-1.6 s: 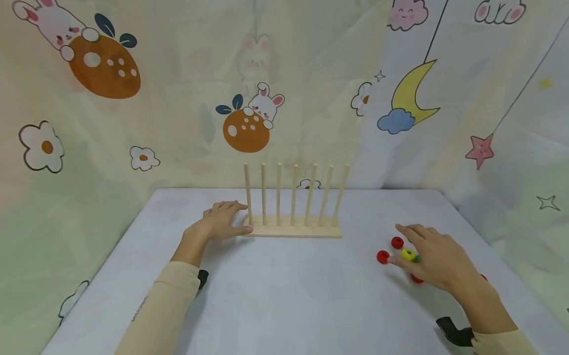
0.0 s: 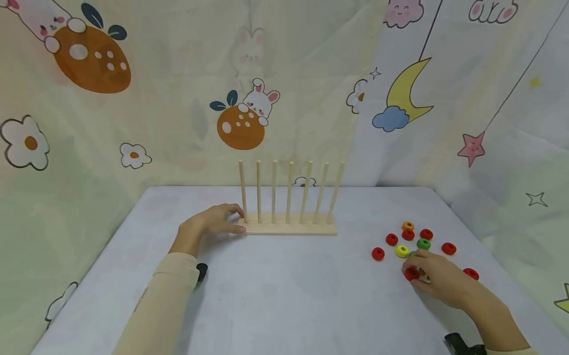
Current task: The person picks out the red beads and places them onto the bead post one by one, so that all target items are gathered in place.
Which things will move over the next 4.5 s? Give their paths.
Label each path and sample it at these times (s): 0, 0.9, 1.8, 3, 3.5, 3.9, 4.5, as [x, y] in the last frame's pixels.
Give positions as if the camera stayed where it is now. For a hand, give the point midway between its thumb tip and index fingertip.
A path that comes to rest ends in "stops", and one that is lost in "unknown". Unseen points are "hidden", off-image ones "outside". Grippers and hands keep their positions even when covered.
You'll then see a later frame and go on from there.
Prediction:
red bead: [411, 273] [394, 261] [360, 239] [314, 212] [296, 202] [289, 197] [270, 187]
right hand: [411, 284] [387, 269] [357, 244] [312, 218] [294, 206] [286, 202] [268, 191]

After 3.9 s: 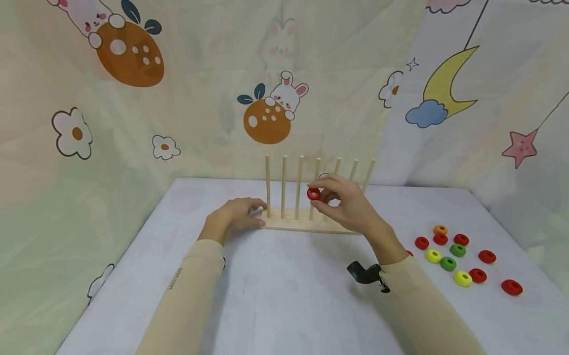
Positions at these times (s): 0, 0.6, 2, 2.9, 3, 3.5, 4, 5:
red bead: [314, 194] [295, 183] [270, 154] [270, 215] stops
right hand: [312, 199] [295, 187] [270, 156] [266, 160] [266, 163] [282, 182] [306, 201] [357, 207]

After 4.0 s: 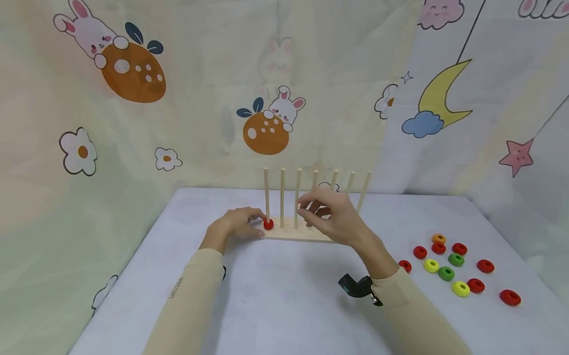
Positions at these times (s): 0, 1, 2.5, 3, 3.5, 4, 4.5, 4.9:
right hand: [301, 213] [352, 218] [400, 242] [401, 248] [403, 253] [403, 259] [402, 261] [402, 264]

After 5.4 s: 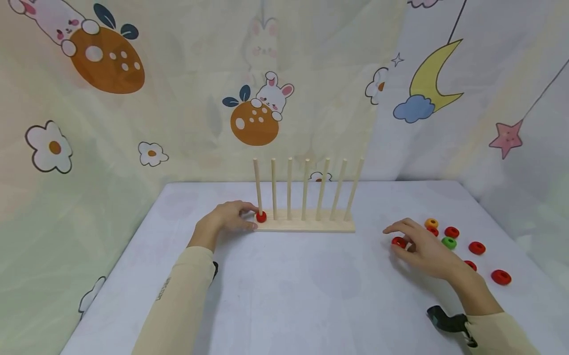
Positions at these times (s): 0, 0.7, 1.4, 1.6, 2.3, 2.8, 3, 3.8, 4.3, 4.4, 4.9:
red bead: [399, 243] [386, 231] [368, 217] [362, 214] [333, 203] [320, 193] [316, 192] [294, 178] [285, 170] [284, 169] [271, 167]
right hand: [393, 244] [383, 236] [366, 223] [359, 219] [331, 210] [317, 199] [312, 197] [292, 183] [283, 175] [281, 173] [268, 171]

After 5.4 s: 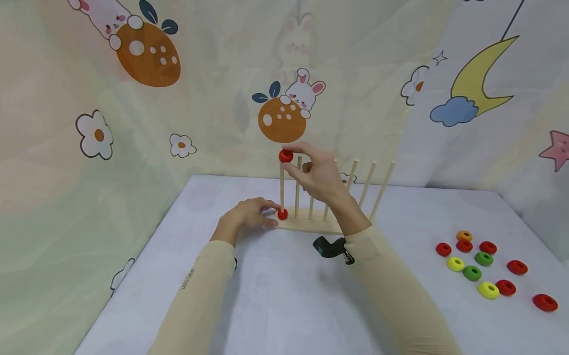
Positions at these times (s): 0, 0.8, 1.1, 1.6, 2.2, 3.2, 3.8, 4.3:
red bead: [285, 156] [282, 208] stops
right hand: [285, 158] [275, 154] [282, 163] [297, 175] [324, 188] [371, 214] [393, 214] [412, 219]

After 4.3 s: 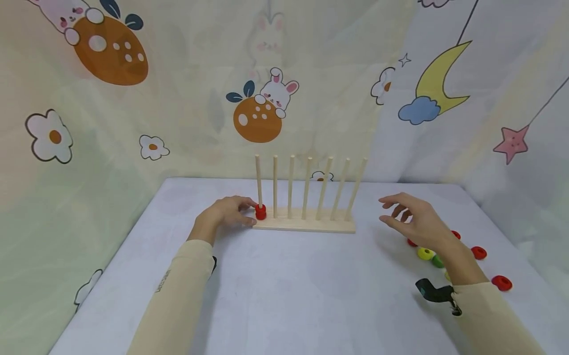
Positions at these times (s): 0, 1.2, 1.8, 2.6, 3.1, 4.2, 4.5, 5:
red bead: [413, 242] [413, 242] [414, 240] [412, 231] [408, 224] [381, 214] [370, 207] [355, 201]
right hand: [385, 213] [410, 226] [410, 234] [404, 230] [401, 230] [378, 218] [368, 212] [354, 206]

